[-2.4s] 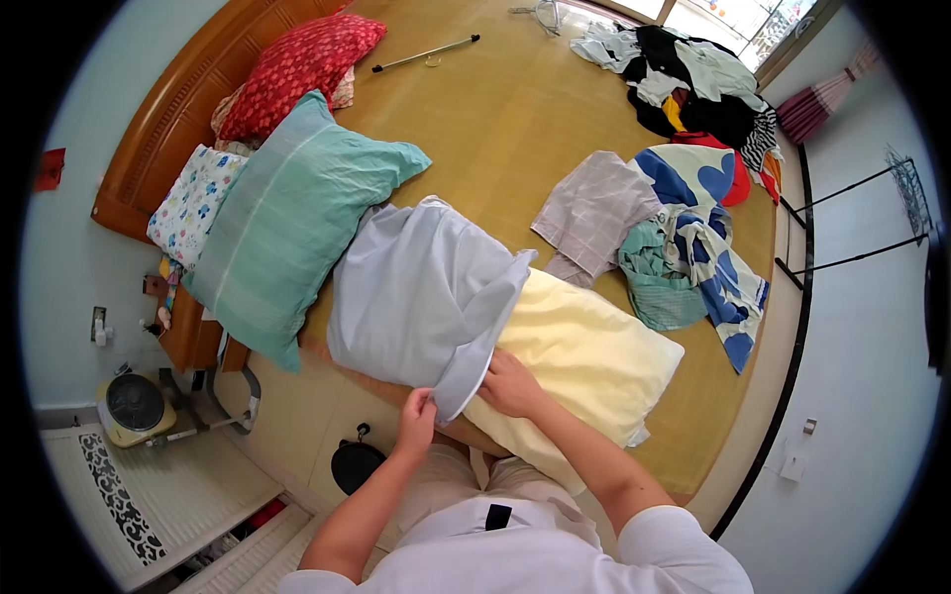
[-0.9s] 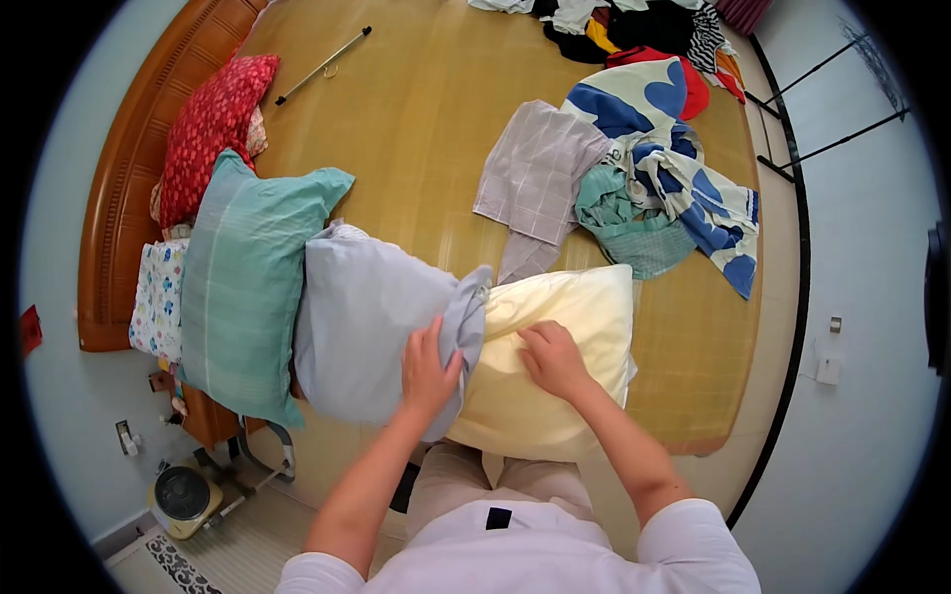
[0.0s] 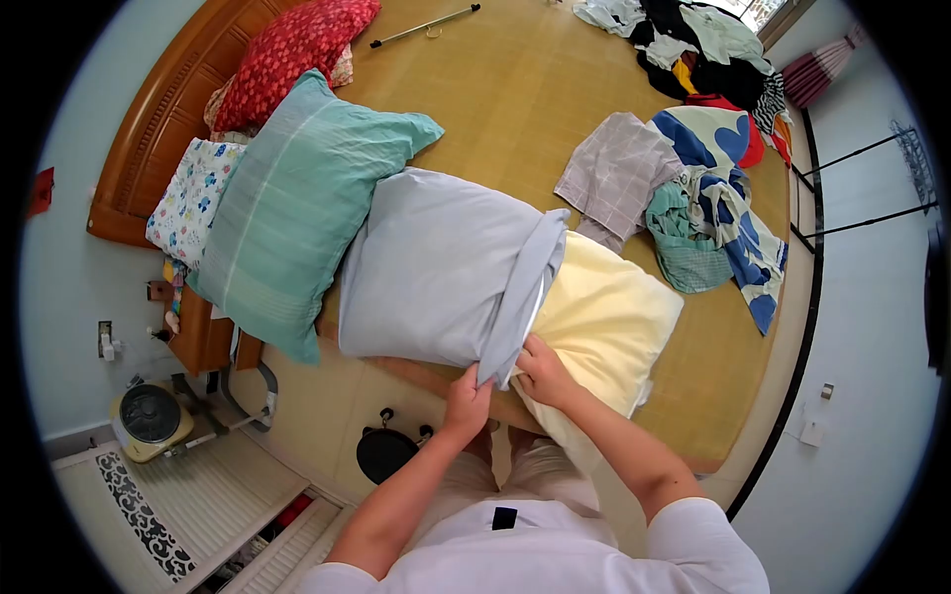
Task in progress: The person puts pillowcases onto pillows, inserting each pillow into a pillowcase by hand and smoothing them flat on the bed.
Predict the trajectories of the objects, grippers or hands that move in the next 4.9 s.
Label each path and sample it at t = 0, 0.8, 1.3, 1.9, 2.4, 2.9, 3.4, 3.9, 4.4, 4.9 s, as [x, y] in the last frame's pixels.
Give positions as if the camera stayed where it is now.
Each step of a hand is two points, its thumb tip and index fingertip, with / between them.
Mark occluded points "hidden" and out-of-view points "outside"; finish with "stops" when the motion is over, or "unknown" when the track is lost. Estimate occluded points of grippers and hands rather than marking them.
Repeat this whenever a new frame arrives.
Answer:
pale yellow pillow: [597, 334] [552, 370] [547, 368] [595, 320] [563, 357] [593, 353] [625, 353] [615, 357] [610, 352] [597, 370]
grey and white striped pillowcase: [443, 272] [429, 293] [430, 276] [497, 266] [457, 284] [464, 287] [477, 306] [468, 314] [475, 338] [494, 327]
left hand: [488, 377]/[492, 365] [513, 325]/[501, 290] [522, 262]/[508, 254] [600, 293]/[595, 292] [475, 390]/[456, 368] [507, 376]/[506, 371] [534, 410]/[522, 402] [528, 399]/[517, 389] [555, 448]/[551, 438] [588, 366]/[574, 329]
right hand: [518, 367]/[500, 347] [562, 316]/[565, 300] [537, 297]/[551, 295] [524, 304]/[527, 287] [579, 404]/[615, 398] [626, 398]/[628, 395] [604, 426]/[589, 414] [549, 386]/[541, 374] [506, 386]/[496, 375] [641, 336]/[666, 320]

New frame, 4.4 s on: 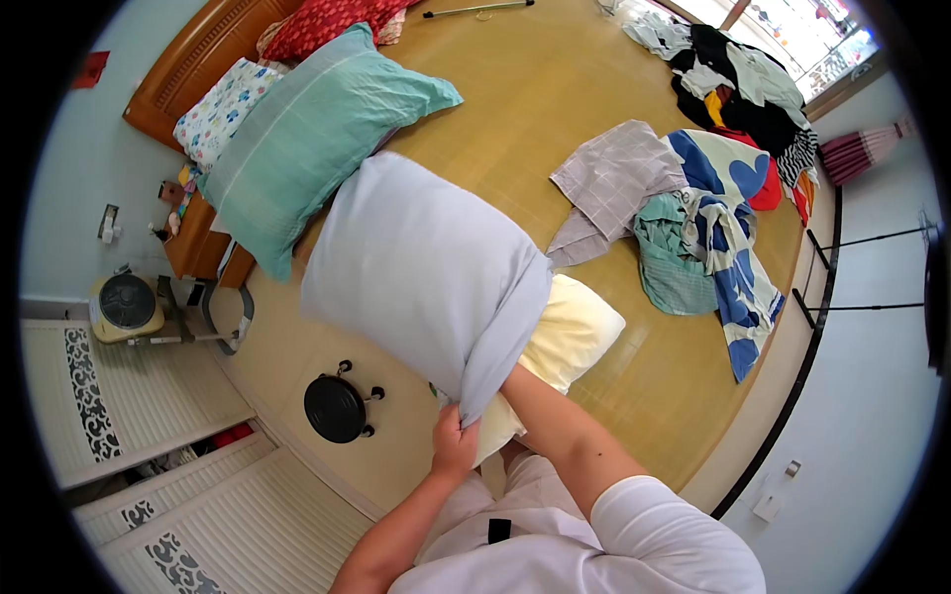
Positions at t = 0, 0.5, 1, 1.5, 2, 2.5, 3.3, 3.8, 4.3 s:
pale yellow pillow: [562, 339] [546, 358] [529, 377] [614, 263] [501, 288] [507, 348] [526, 382] [587, 390] [531, 414]
grey and white striped pillowcase: [423, 279] [441, 268] [447, 262] [529, 206] [390, 169] [394, 247] [429, 235] [474, 259] [463, 272]
left hand: [473, 415]/[472, 404] [529, 338]/[521, 293] [544, 292]/[549, 280] [598, 269]/[603, 235] [405, 429]/[384, 397] [413, 373]/[412, 359] [452, 308]/[459, 279] [590, 385]/[612, 366] [446, 398]/[444, 379]
right hand: [447, 343]/[440, 330] [601, 335]/[632, 327] [560, 325]/[561, 314] [558, 260]/[626, 240] [426, 427]/[414, 427] [522, 397]/[512, 394] [564, 374]/[573, 353] [542, 361]/[547, 342] [602, 359]/[601, 356]

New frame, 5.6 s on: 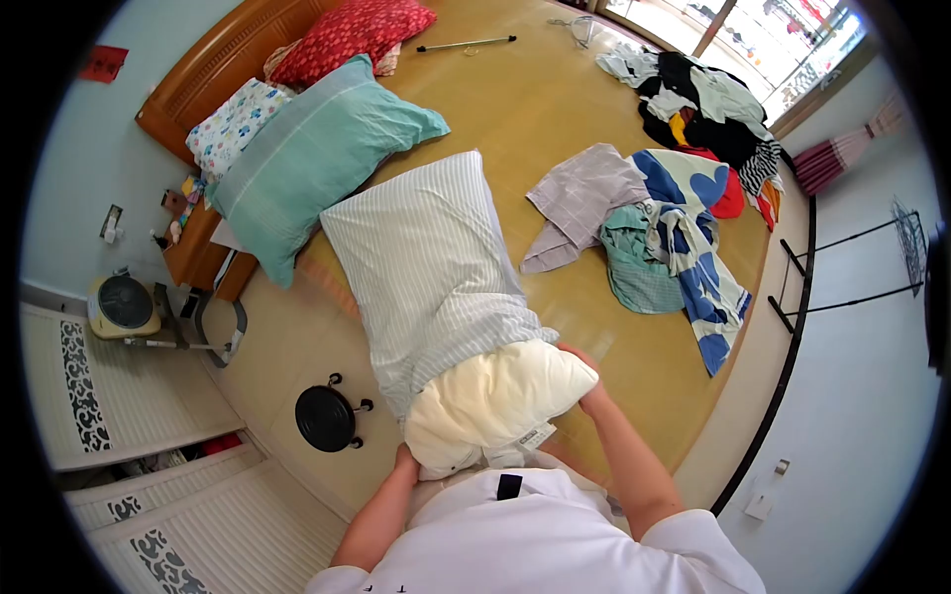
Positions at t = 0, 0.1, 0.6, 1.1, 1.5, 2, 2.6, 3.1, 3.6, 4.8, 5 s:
pale yellow pillow: [487, 398] [488, 395] [450, 370] [446, 260] [511, 60] [608, 115] [540, 235] [485, 334] [482, 349] [473, 345] [476, 340]
grey and white striped pillowcase: [434, 275] [437, 271] [410, 249] [371, 183] [447, 219] [509, 279] [466, 399] [458, 407] [514, 282] [479, 333] [485, 325]
left hand: [417, 430]/[426, 430] [418, 429]/[427, 429] [372, 407]/[374, 394] [298, 249]/[289, 236] [323, 17]/[332, 7] [416, 20]/[445, 18] [307, 232]/[334, 133] [373, 300]/[394, 269] [388, 315]/[395, 300] [335, 276]/[345, 266] [346, 292]/[351, 281]
right hand: [566, 360]/[557, 347] [562, 353]/[552, 339] [514, 318]/[505, 306] [592, 204]/[597, 193] [761, 74]/[764, 65] [822, 158]/[815, 160] [838, 202]/[793, 190] [616, 364]/[628, 372] [620, 381]/[632, 371] [653, 381]/[657, 371] [654, 378]/[654, 371]

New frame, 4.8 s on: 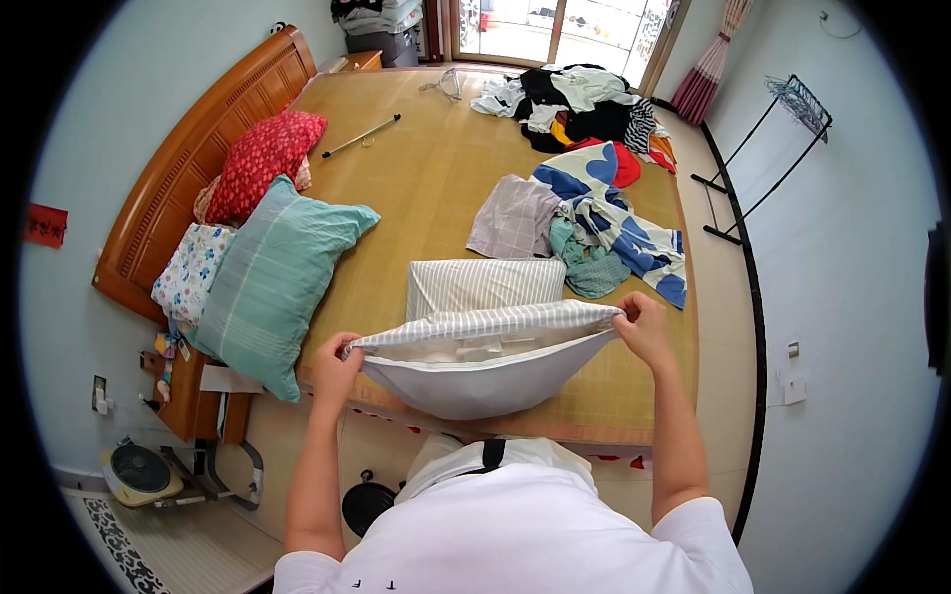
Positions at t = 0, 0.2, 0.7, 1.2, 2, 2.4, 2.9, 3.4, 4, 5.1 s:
pale yellow pillow: [483, 349] [483, 348] [486, 348] [468, 348] [507, 347] [509, 344] hidden hidden hidden hidden
grey and white striped pillowcase: [483, 339] [484, 334] [485, 332] [471, 323] [475, 318] [475, 316] [470, 326] [477, 330] [489, 330] [491, 334]
left hand: [357, 347]/[362, 338] [371, 355]/[370, 347] [361, 352]/[360, 343] [361, 348]/[363, 341] [372, 349]/[372, 343] [370, 348]/[367, 340] [345, 346]/[342, 339] [346, 349]/[343, 342] [343, 355]/[340, 350] [414, 360]/[411, 351]
right hand: [619, 314]/[619, 307] [622, 315]/[619, 311] [614, 320]/[611, 298] [560, 311]/[558, 303] [388, 347]/[389, 348] [397, 349]/[404, 353] [473, 352]/[478, 356] [557, 340]/[560, 344] [614, 321]/[616, 323] [565, 326]/[565, 316]

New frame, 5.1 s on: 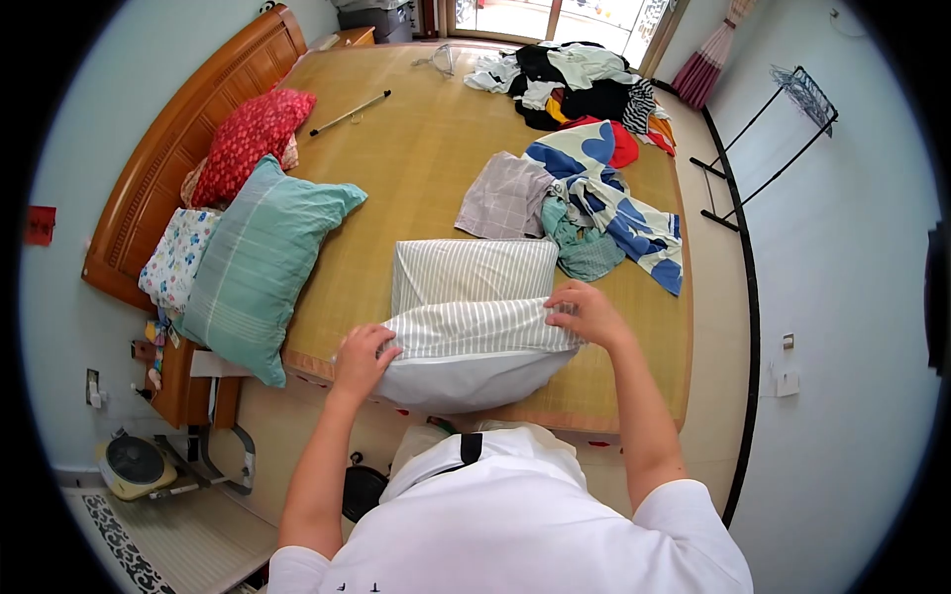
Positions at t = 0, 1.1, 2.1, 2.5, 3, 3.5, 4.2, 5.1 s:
grey and white striped pillowcase: [475, 322] [476, 326] [451, 198] [398, 119] [329, 263] [257, 188] [453, 334] [493, 331]
left hand: [395, 348]/[391, 339] [386, 400]/[380, 375] [241, 173]/[230, 139] [139, 75]/[132, 52] [75, 169]/[71, 160] [79, 120]/[78, 117] [558, 440]/[584, 405] [418, 415]/[411, 410]
right hand: [554, 315]/[554, 304] [580, 351]/[583, 334] [696, 168]/[692, 136] [770, 41]/[769, 18] [732, 37]/[725, 2] outside [601, 268]/[601, 258] [616, 325]/[618, 321]

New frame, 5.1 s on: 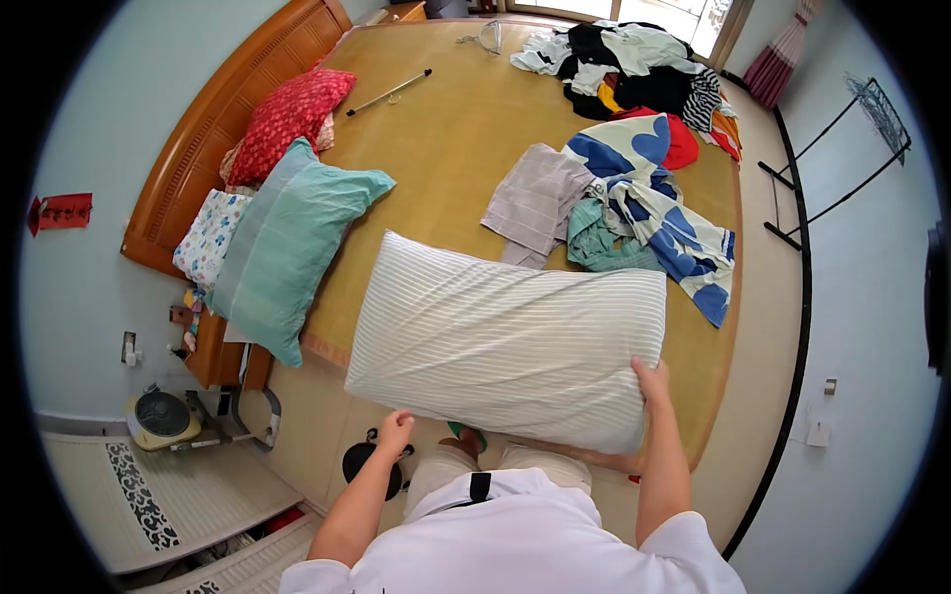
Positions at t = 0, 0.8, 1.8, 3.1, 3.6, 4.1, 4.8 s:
left hand: [411, 419]/[408, 412] [392, 240]/[390, 245] [370, 217]/[369, 220] [439, 312]/[442, 287] [467, 300]/[467, 276] [491, 360]/[490, 332] [486, 360]/[485, 330]
right hand: [633, 361]/[638, 355] [625, 406]/[647, 408] [645, 429]/[652, 432] [564, 323]/[581, 301] [596, 319]/[614, 302] [548, 365]/[560, 339] [616, 314]/[633, 295]

